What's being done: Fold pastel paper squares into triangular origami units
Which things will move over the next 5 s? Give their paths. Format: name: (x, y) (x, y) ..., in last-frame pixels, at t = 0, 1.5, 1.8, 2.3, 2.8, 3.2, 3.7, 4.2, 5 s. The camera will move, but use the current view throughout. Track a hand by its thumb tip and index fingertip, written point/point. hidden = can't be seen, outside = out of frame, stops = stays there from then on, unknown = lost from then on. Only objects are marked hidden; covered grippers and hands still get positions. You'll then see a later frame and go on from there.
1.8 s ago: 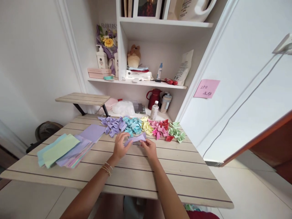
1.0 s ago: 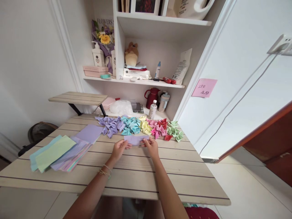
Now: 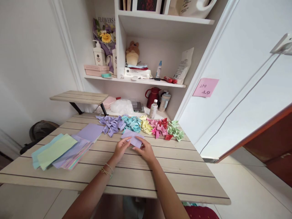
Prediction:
lavender origami paper: (133, 139) (134, 137) (134, 141) (136, 143) (136, 144) (136, 144) (137, 148) (138, 152) (133, 148)
left hand: (131, 142)/(132, 138) (133, 146)/(132, 138) (132, 143)/(130, 140) (132, 144)/(132, 143) (132, 144)/(132, 142) (132, 144)/(132, 142) (132, 143)/(134, 144) (135, 146)/(135, 146) (132, 144)/(130, 142)
right hand: (135, 149)/(136, 138) (139, 143)/(138, 144) (139, 143)/(140, 137) (139, 143)/(138, 143) (141, 141)/(139, 140) (140, 142)/(138, 142) (140, 147)/(137, 145) (139, 150)/(135, 149) (138, 150)/(136, 148)

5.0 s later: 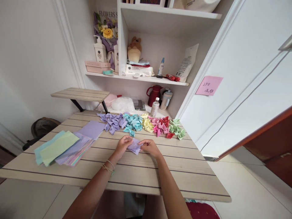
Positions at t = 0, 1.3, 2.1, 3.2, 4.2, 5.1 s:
lavender origami paper: (135, 146) (138, 140) stops
right hand: (139, 148)/(138, 146) (141, 143)/(141, 137) (137, 144)/(136, 141) stops

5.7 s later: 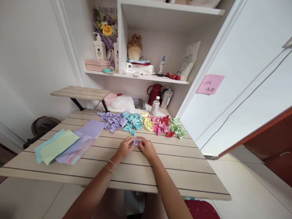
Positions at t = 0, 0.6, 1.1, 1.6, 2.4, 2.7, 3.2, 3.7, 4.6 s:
left hand: (135, 143)/(137, 140) (138, 144)/(138, 139) (136, 143)/(134, 140) (134, 141)/(136, 140) (136, 142)/(136, 143) (135, 141)/(136, 143) (136, 142)/(136, 144) (132, 137)/(133, 135) (136, 142)/(136, 141)
right hand: (139, 143)/(137, 138) (139, 143)/(138, 139) (139, 143)/(138, 141) (137, 142)/(137, 140) (137, 144)/(137, 143) (137, 144)/(137, 143) (138, 146)/(137, 145) (137, 144)/(136, 143) (138, 142)/(136, 141)

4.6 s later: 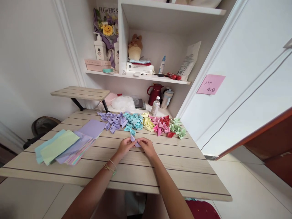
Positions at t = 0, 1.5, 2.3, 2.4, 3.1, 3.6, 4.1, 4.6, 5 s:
light green origami paper: (60, 146) (60, 146) (109, 139) (122, 140) (137, 137) (135, 144) (135, 142) (136, 135) (140, 134)
left hand: (137, 142)/(136, 141) (104, 128)/(100, 120) (102, 135)/(105, 133) (117, 134)/(119, 133) (124, 131)/(128, 132) (133, 138)/(129, 131) (132, 137)/(131, 135) (132, 139)/(132, 132) (134, 140)/(132, 139)
right hand: (138, 142)/(137, 141) (140, 141)/(139, 140) (138, 144)/(133, 139) (141, 143)/(134, 140) (147, 139)/(144, 139) (141, 140)/(140, 139) (139, 141)/(139, 143) (141, 141)/(140, 137) (142, 139)/(144, 136)

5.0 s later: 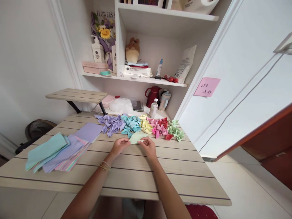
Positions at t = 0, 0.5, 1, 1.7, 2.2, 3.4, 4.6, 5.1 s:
light green origami paper: (137, 137) (137, 136) (135, 137) (131, 146) (133, 141) (135, 144) (135, 145) (133, 145)
right hand: (139, 143)/(141, 139) (139, 142)/(140, 144) (138, 143)/(137, 144) (136, 148)/(135, 144) (137, 145)/(138, 143) (135, 146)/(136, 138) (138, 147)/(139, 143) (139, 144)/(139, 143)

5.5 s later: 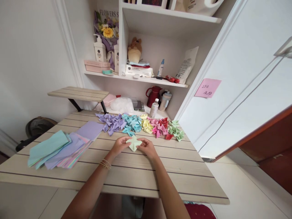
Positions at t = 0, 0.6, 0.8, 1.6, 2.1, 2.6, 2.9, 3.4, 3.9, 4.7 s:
left hand: (132, 144)/(132, 140) (133, 143)/(132, 144) (135, 147)/(133, 144) (134, 147)/(134, 148) (133, 144)/(132, 143) stops

